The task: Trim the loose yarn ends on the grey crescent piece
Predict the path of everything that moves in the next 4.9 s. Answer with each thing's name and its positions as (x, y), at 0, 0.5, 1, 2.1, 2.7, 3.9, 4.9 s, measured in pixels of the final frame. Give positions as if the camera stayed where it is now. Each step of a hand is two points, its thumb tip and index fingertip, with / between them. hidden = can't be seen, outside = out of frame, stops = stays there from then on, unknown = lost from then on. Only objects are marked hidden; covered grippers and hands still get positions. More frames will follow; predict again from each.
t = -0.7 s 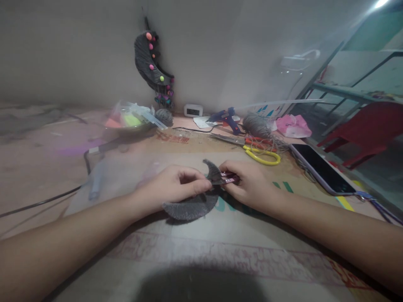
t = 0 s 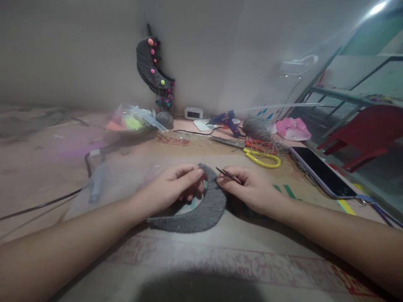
grey yarn-wrapped crescent: (209, 213) (206, 216) (204, 236) (197, 220) (194, 222) (190, 227) (190, 228)
small dark thread snips: (230, 176) (227, 183) (227, 185) (229, 175) (225, 169) (217, 180) (216, 182)
left hand: (205, 171)/(203, 188) (211, 182)/(199, 197) (210, 182)/(202, 204) (210, 176)/(205, 184) (211, 191)/(203, 197) (208, 194)/(194, 205) (208, 194)/(195, 205)
right hand: (214, 179)/(220, 192) (211, 187)/(218, 193) (212, 193)/(219, 197) (212, 184)/(216, 190) (226, 174)/(216, 163) (220, 182)/(211, 174) (220, 183)/(212, 175)

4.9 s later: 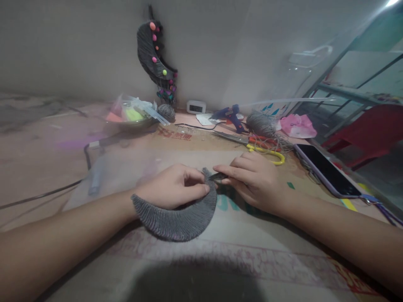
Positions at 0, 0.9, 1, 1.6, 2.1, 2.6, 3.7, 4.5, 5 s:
grey yarn-wrapped crescent: (191, 223) (192, 223) (192, 222) (191, 221) (191, 221) (196, 218) (211, 227) (238, 155) (221, 210)
small dark thread snips: (219, 177) (219, 178) (220, 179) (217, 177) (217, 177) (227, 173) (218, 191) (256, 154) (237, 171)
left hand: (211, 189)/(197, 200) (210, 190)/(201, 201) (209, 189)/(199, 199) (210, 189)/(195, 197) (210, 189)/(199, 200) (213, 185)/(203, 196) (208, 170)/(203, 181) (233, 213)/(222, 243) (220, 190)/(213, 197)
right hand: (224, 179)/(215, 170) (223, 181)/(214, 171) (224, 182)/(214, 171) (222, 180)/(214, 170) (222, 180)/(213, 173) (226, 179)/(220, 168) (210, 210)/(214, 183) (249, 132)/(248, 144) (219, 176)/(223, 184)

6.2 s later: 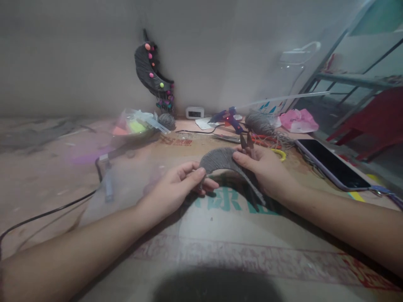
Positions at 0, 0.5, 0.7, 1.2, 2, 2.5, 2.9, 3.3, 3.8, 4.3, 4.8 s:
grey yarn-wrapped crescent: (225, 159) (226, 164) (228, 149) (220, 148) (220, 149) (220, 149) (219, 152) (218, 156) stops
small dark thread snips: (247, 145) (245, 147) (280, 110) (224, 173) (224, 174) (224, 175) (223, 175) stops
left hand: (208, 169)/(210, 179) (216, 187)/(208, 196) (214, 178)/(212, 183) (215, 181)/(207, 184) (215, 185)/(209, 187) (215, 185)/(211, 187) (215, 184)/(209, 188) (214, 188)/(208, 191) (215, 185)/(209, 188) (214, 185)/(208, 189) (215, 186)/(207, 191)
right hand: (231, 154)/(229, 154) (229, 152)/(227, 155) (285, 112)/(256, 116) (229, 178)/(221, 170) (229, 178)/(223, 170) (230, 178)/(223, 169) (230, 178)/(222, 170) (230, 180)/(221, 174) (232, 182)/(223, 172) (231, 180)/(223, 173) (230, 182)/(221, 175)

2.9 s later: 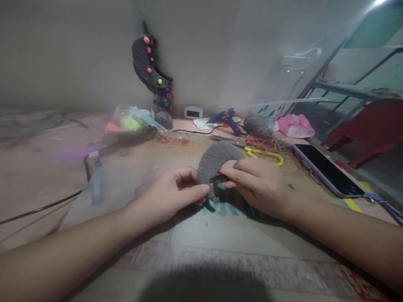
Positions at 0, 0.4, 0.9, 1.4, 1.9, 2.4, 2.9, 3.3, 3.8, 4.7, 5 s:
grey yarn-wrapped crescent: (217, 154) (216, 158) stops
left hand: (211, 188)/(205, 191) (211, 192)/(204, 195) (211, 188)/(205, 192) (211, 189)/(204, 192) (211, 190)/(203, 195) (211, 189)/(202, 193) (210, 190)/(203, 196) (211, 191)/(203, 195) (210, 188)/(203, 193) (211, 192)/(204, 198) (209, 192)/(203, 199)
right hand: (227, 182)/(219, 173) (228, 184)/(219, 177) (229, 187)/(220, 175) (228, 184)/(220, 176) (227, 186)/(218, 178) (227, 188)/(220, 177) (227, 186)/(218, 178) (225, 187)/(219, 178) (227, 190)/(220, 178) (224, 188)/(219, 178) (225, 187)/(219, 180)

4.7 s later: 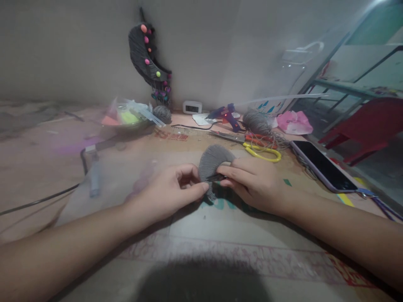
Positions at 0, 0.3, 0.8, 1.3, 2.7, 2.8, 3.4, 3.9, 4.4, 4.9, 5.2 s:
grey yarn-wrapped crescent: (213, 156) (214, 155) (218, 153) (216, 158) (215, 161) (214, 160) (214, 162) (214, 163) (216, 158) (221, 162) (221, 164)
small dark thread snips: (217, 178) (216, 178) (222, 180) (223, 178) (220, 179) (220, 179) (219, 180) (220, 180) (236, 153) (246, 152) (246, 152)
right hand: (222, 182)/(217, 172) (223, 181)/(218, 175) (223, 188)/(219, 175) (224, 183)/(221, 176) (223, 186)/(223, 175) (223, 186)/(223, 175) (222, 186)/(222, 178) (224, 185)/(223, 177) (231, 152)/(232, 153) (229, 155)/(237, 160) (230, 156)/(235, 163)

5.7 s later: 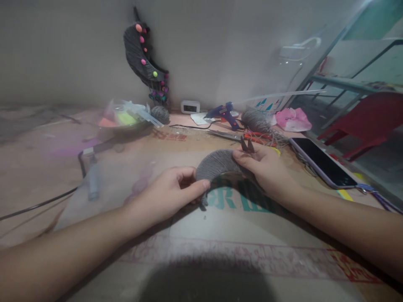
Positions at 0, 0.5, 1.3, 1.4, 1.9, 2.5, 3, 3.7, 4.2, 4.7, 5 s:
small dark thread snips: (248, 147) (251, 141) (249, 141) (250, 139) (250, 138) (229, 171) (219, 176) (219, 177) (219, 176) (230, 169) (252, 156)
left hand: (211, 181)/(205, 195) (210, 192)/(213, 192) (212, 194)/(210, 200) (213, 193)/(212, 199) (209, 179)/(211, 197) (207, 180)/(206, 193) (207, 184)/(209, 195) (209, 183)/(211, 193) (209, 184)/(211, 194) (209, 179)/(210, 189) (198, 171)/(203, 170)
right hand: (229, 152)/(235, 159) (235, 147)/(238, 157) (234, 149)/(235, 156) (234, 147)/(235, 155) (236, 146)/(236, 153) (233, 176)/(222, 162) (225, 181)/(216, 170) (226, 180)/(221, 174) (224, 180)/(221, 176) (229, 178)/(223, 173) (233, 165)/(234, 148)

